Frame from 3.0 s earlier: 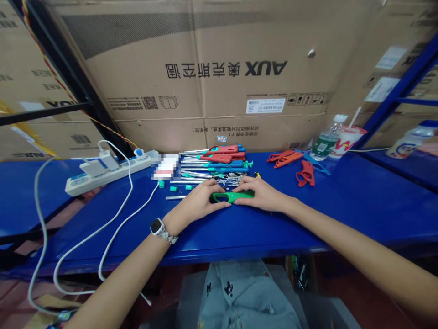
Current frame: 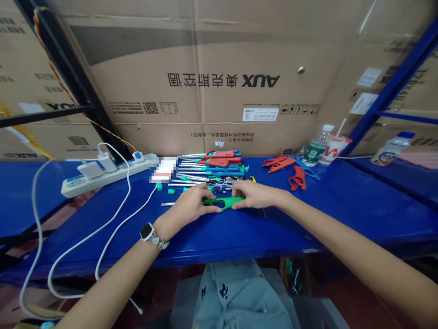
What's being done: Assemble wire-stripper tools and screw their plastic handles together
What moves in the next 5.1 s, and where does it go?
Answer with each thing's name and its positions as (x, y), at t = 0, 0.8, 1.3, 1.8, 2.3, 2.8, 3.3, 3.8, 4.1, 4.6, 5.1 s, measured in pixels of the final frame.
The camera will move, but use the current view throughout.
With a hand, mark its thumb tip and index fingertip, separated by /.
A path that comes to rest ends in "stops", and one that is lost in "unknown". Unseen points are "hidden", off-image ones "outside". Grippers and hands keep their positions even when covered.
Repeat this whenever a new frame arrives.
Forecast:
green tool body with metal tube: (224, 205) (224, 202) (223, 186) (225, 194) (221, 205) (220, 205) (220, 205) (214, 206) (212, 206) (214, 203) (217, 204)
green plastic handle cover: (227, 202) (226, 199) (225, 186) (228, 193) (224, 201) (223, 202) (222, 202) (214, 203) (213, 202) (215, 199) (220, 200)
left hand: (222, 209)/(215, 202) (219, 206)/(219, 189) (225, 166)/(229, 179) (226, 176)/(227, 187) (220, 210)/(213, 198) (221, 212)/(216, 201) (221, 212)/(215, 202) (215, 211)/(216, 204) (214, 209)/(217, 201) (209, 204)/(214, 191) (212, 206)/(214, 199)
right hand: (234, 208)/(235, 201) (226, 207)/(228, 202) (221, 195)/(220, 186) (222, 203)/(222, 192) (225, 210)/(226, 200) (225, 209)/(226, 201) (225, 208)/(225, 203) (215, 212)/(217, 212) (215, 210)/(222, 211) (216, 206)/(220, 209) (219, 204)/(222, 206)

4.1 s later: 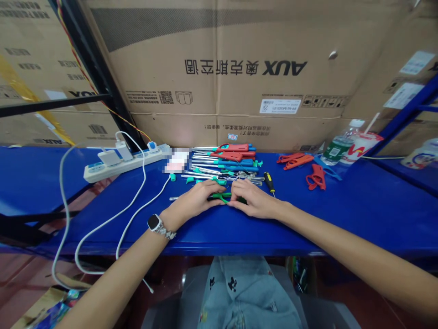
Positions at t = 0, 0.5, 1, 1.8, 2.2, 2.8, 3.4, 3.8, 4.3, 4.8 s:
green tool body with metal tube: (224, 199) (227, 196) (230, 198) (236, 197) stops
green plastic handle cover: (227, 196) (231, 192) (238, 192) (244, 174) (249, 177) (273, 179) stops
small teal plastic trigger: hidden hidden hidden hidden hidden hidden (225, 184) (225, 184) (235, 178) (238, 181)
left hand: (226, 203)/(229, 195) (222, 198)/(227, 185) (225, 200)/(226, 193) (226, 204)/(230, 192) (227, 203)/(230, 196) (210, 167)/(214, 170) (215, 178)/(217, 176) (215, 174)/(213, 176) (234, 173)/(231, 181) (235, 185)/(234, 183)
right hand: (228, 203)/(235, 205) (230, 200)/(233, 203) (233, 198)/(235, 200) (242, 180)/(243, 183) (246, 184)/(246, 182) (226, 181)/(226, 180) (226, 186)/(228, 184) (227, 177)/(226, 176) (234, 170)/(231, 173) (235, 173)/(234, 172)

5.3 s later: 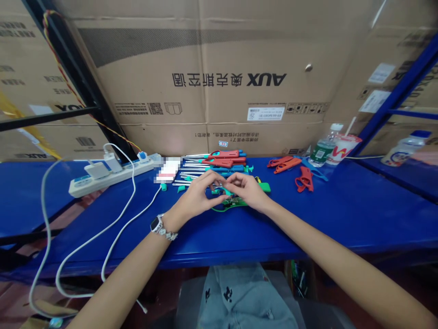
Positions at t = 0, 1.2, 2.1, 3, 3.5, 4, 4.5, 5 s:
green tool body with metal tube: (229, 204) (224, 204) (224, 205) (224, 206) (225, 206) (222, 208) stops
small teal plastic trigger: (225, 191) (220, 201) (220, 203) (223, 203) (223, 202) (225, 204) (226, 204) (220, 203)
left hand: (229, 197)/(226, 186) (221, 208)/(227, 200) (214, 200)/(214, 204) (220, 200)/(219, 203) (219, 200)/(219, 203) (220, 203)/(221, 206) (219, 211)/(217, 214) (219, 210)/(217, 214)
right hand: (221, 185)/(227, 186) (227, 202)/(225, 200) (227, 201)/(223, 201) (228, 203)/(224, 204) (228, 202)/(224, 203) (224, 206)/(224, 201) (224, 205)/(227, 205) (224, 204)/(226, 207)

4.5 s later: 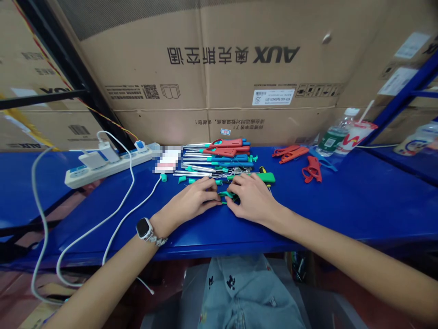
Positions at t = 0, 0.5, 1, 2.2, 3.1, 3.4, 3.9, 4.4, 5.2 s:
left hand: (221, 202)/(219, 205) (222, 202)/(219, 205) (222, 202)/(219, 205) (208, 197)/(218, 196) (222, 187)/(219, 193) (223, 185)/(219, 191) (221, 191)/(226, 192) (222, 187)/(226, 188) (222, 198)/(224, 201)

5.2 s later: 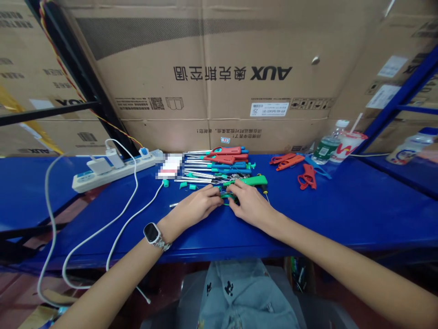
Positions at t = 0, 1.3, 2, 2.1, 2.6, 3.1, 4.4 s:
left hand: (222, 203)/(224, 207) (222, 202)/(224, 206) (218, 203)/(222, 203) (216, 201)/(222, 195) (218, 196)/(222, 199) (218, 196)/(220, 201) (212, 198)/(216, 201)

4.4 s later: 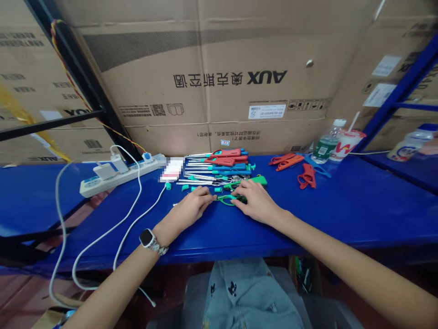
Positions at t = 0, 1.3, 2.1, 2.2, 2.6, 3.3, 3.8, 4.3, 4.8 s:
green tool body with metal tube: (229, 200) (230, 201) (239, 198) stops
green plastic handle cover: (253, 181) (253, 181) (248, 181) (250, 181) (249, 177) (235, 183) (244, 184) (240, 184) (245, 189)
left hand: (213, 199)/(217, 202) (224, 205)/(228, 196) (229, 186)/(231, 184) (235, 184)/(235, 181) (240, 185)/(238, 179) (228, 192)/(228, 184) (232, 193)/(232, 183) (231, 197)/(230, 188) (233, 200)/(235, 190)
right hand: (232, 200)/(233, 198) (232, 202)/(236, 201) (249, 184)/(244, 183) (254, 184)/(248, 180) (252, 183)/(248, 178) (252, 185)/(247, 181) (255, 203)/(249, 199) (258, 185)/(254, 179) (249, 196)/(246, 185)

